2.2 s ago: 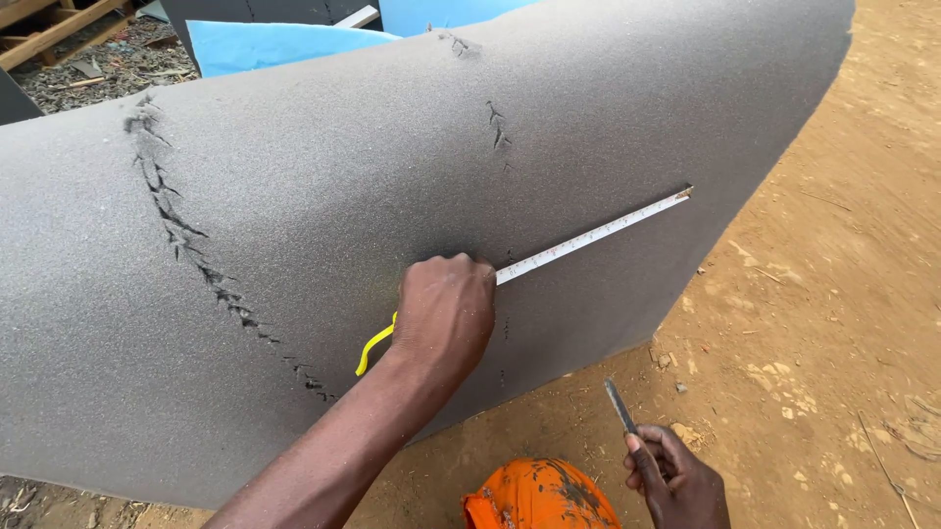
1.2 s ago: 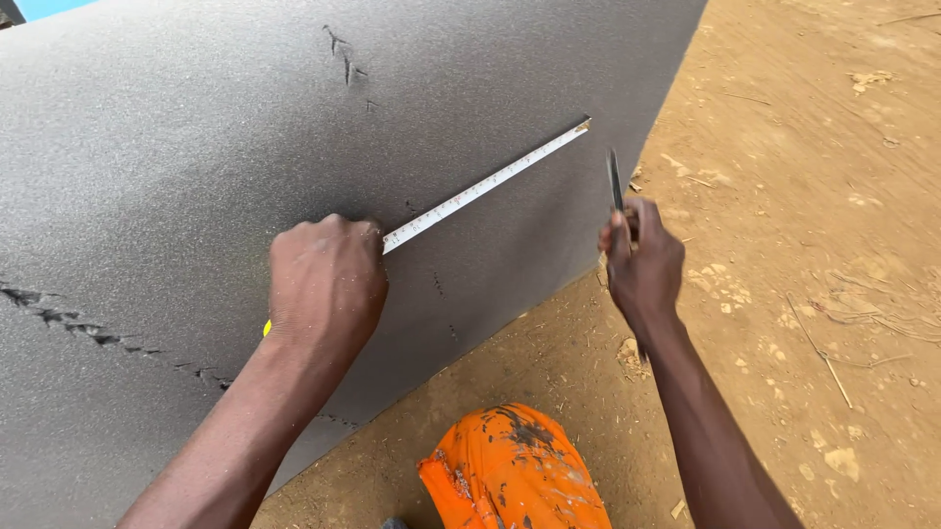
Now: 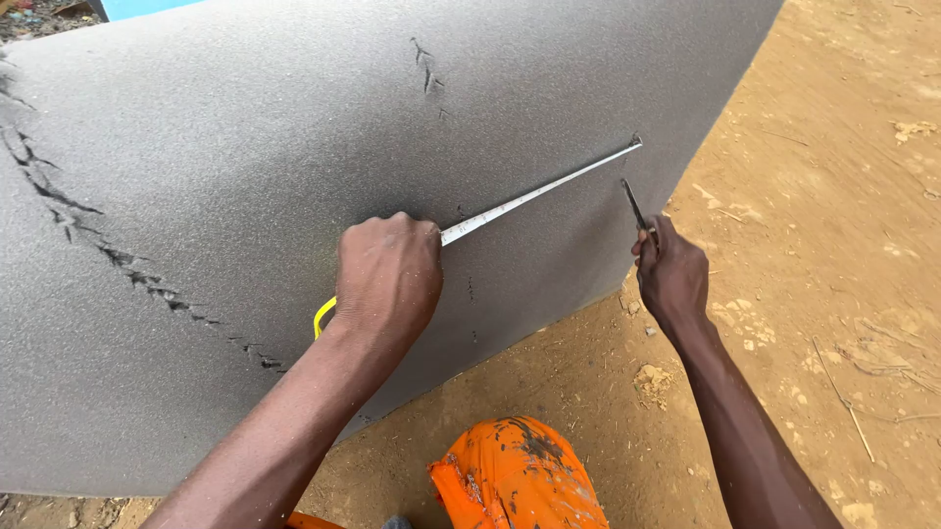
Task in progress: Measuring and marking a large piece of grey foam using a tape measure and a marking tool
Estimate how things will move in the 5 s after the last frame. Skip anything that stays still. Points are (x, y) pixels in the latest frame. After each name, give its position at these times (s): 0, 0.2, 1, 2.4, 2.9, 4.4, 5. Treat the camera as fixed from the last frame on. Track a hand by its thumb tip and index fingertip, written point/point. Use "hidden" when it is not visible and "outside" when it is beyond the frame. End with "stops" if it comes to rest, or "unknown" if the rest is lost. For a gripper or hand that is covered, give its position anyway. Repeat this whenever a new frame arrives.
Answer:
yellow tape measure: (503, 209) (504, 210) (512, 201) (516, 199) (512, 200) (520, 293) (505, 277)
thin metal blade: (647, 232) (632, 245) (630, 245) (479, 356) (477, 361) (472, 370) (443, 382)
left hand: (410, 245)/(407, 260) (413, 243)/(413, 261) (427, 245)/(441, 268) (433, 239)/(448, 252) (426, 239)/(435, 254) (444, 338)/(441, 349) (437, 323)/(429, 344)
right hand: (644, 233)/(641, 230) (635, 251)/(629, 248) (625, 214)/(622, 213) (486, 329)/(479, 330) (483, 332)/(476, 331) (485, 337)/(473, 332) (444, 353)/(433, 353)

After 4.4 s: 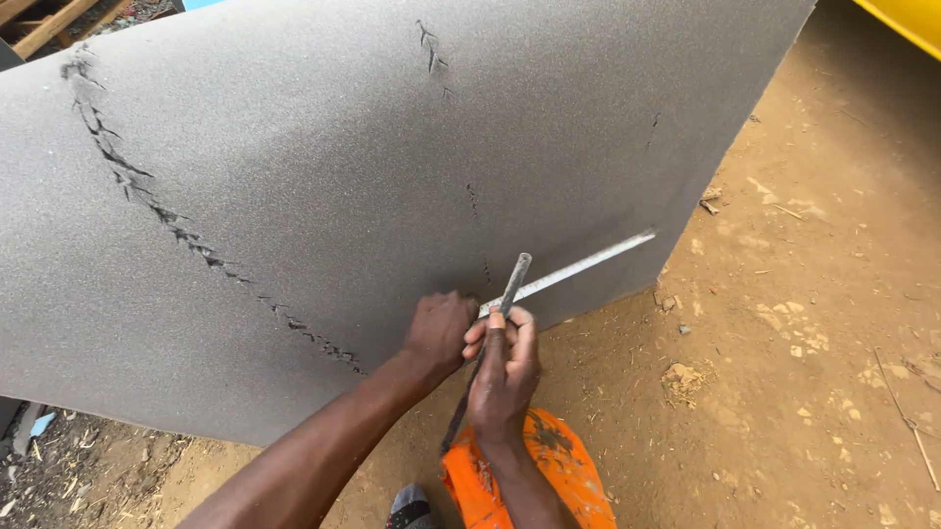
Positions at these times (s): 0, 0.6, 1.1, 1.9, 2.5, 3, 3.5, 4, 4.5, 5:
yellow tape measure: (547, 281) (534, 265) (535, 266) (536, 270) (536, 269) (531, 275) (530, 272) (532, 272) (532, 278) (527, 325)
thin metal blade: (487, 347) (456, 355) (456, 350) (453, 349) (459, 348) (609, 301) (660, 264) (649, 256) (648, 262) (643, 388)
left hand: (470, 320)/(467, 331) (466, 306)/(456, 326) (467, 302)/(457, 320) (464, 311)/(456, 331) (466, 308)/(453, 327) (457, 313)/(454, 327) (461, 310)/(459, 319) (458, 311)/(459, 314) (460, 310)/(460, 325) (474, 352)/(472, 359)
right hand: (500, 316)/(490, 312) (458, 328)/(449, 328) (456, 326)/(446, 326) (455, 330)/(445, 332) (462, 331)/(451, 331) (616, 281)/(614, 276) (658, 267)/(654, 267) (652, 262)/(647, 252) (649, 269)/(648, 258) (646, 395)/(641, 387)

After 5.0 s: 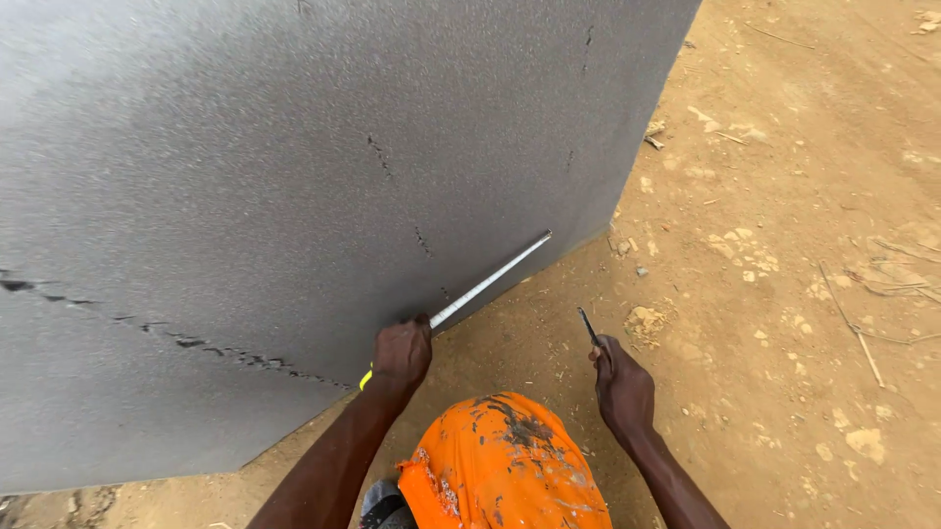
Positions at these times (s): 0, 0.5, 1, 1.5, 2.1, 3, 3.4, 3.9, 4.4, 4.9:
yellow tape measure: (473, 292) (480, 283) (487, 278) (483, 281) (487, 278) (487, 308) (494, 304) (495, 301) (496, 302) (488, 298)
thin metal blade: (595, 341) (601, 337) (587, 320) (591, 263) (585, 279) (614, 407) (614, 394) (604, 317) (602, 307) (593, 294)
left hand: (421, 330)/(420, 338) (424, 330)/(428, 341) (437, 315)/(435, 335) (435, 322)/(423, 340) (430, 313)/(425, 337) (435, 346)/(440, 344) (445, 340)/(450, 349) (452, 334)/(447, 350) (457, 337)/(452, 351) (436, 317)/(433, 338)
right hand: (599, 347)/(594, 340) (603, 344)/(599, 336) (588, 326)/(582, 318) (591, 280)/(593, 267) (591, 294)/(593, 275) (602, 386)/(596, 383) (604, 362)/(596, 365) (585, 287)/(579, 282) (587, 279)/(580, 280) (583, 274)/(578, 277)

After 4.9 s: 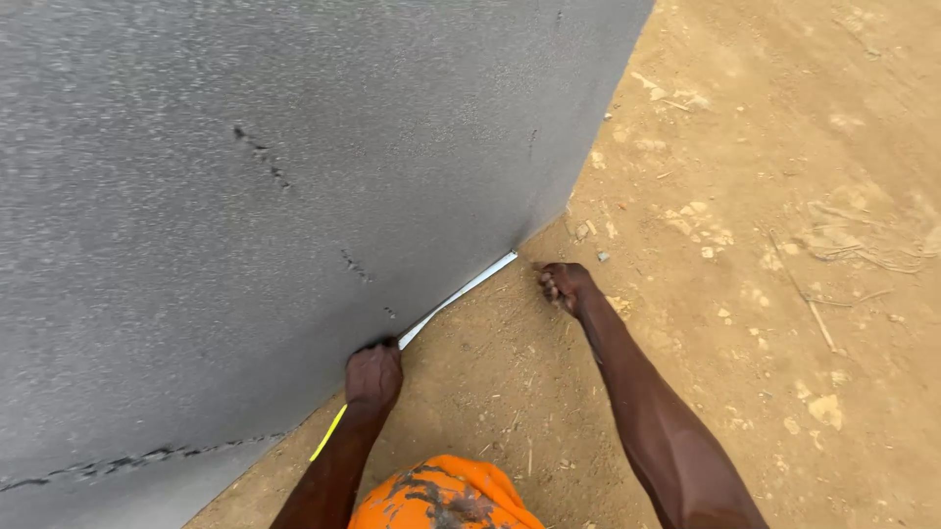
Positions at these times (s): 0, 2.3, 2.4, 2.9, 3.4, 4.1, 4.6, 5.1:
yellow tape measure: (441, 306) outside outside outside outside outside outside outside
thin metal blade: (553, 288) hidden (680, 282) outside outside hidden hidden hidden
left hand: (382, 336)/(382, 360) outside outside outside outside outside outside outside

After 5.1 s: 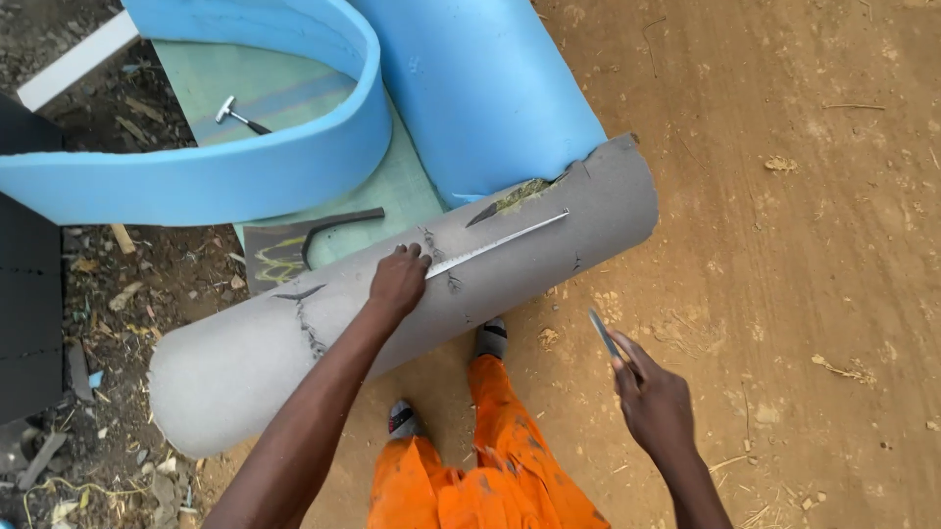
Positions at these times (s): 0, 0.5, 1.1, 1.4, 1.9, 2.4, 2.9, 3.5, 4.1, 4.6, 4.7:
yellow tape measure: (476, 253) (477, 264) (476, 263) (478, 262) (438, 223) (422, 224) (426, 228) (465, 259) (443, 243) (444, 253) (445, 257)
thin metal blade: (615, 353) (586, 222) (597, 263) (608, 283) (587, 266) (555, 189) (586, 239) (599, 278) (599, 262) (594, 288) (595, 281)
left hand: (419, 273)/(425, 270) (420, 280)/(418, 284) (415, 286)/(418, 289) (417, 281)/(417, 287) (384, 246)/(386, 254) (370, 242)/(373, 249) (375, 261)/(376, 267) (437, 310)/(433, 311) (428, 313)/(422, 300) (430, 300)/(423, 297) (432, 300)/(425, 296)
right hand: (620, 364)/(612, 335) (595, 233)/(580, 215) (609, 278)/(593, 255) (614, 290)/(599, 270) (590, 270)/(581, 250) (565, 204)/(551, 192) (599, 253)/(584, 241) (614, 296)/(598, 278) (619, 289)/(606, 264) (612, 314)/(602, 293) (612, 308)/(604, 289)

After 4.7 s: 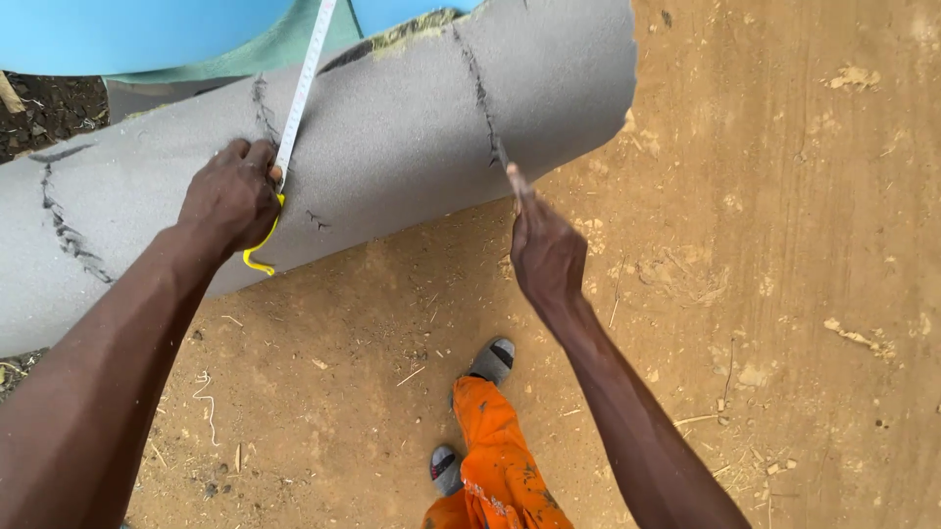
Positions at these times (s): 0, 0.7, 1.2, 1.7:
yellow tape measure: (297, 112) (286, 120) (291, 91) (222, 117)
thin metal blade: (507, 165) (501, 152) (516, 263) (540, 359)
left hand: (272, 173)/(268, 169) (268, 162)/(264, 157) (269, 168)/(266, 167) (252, 187)/(250, 206)
right hand: (528, 209)/(520, 179) (511, 197)/(515, 167) (521, 289)/(523, 256) (545, 382)/(545, 352)

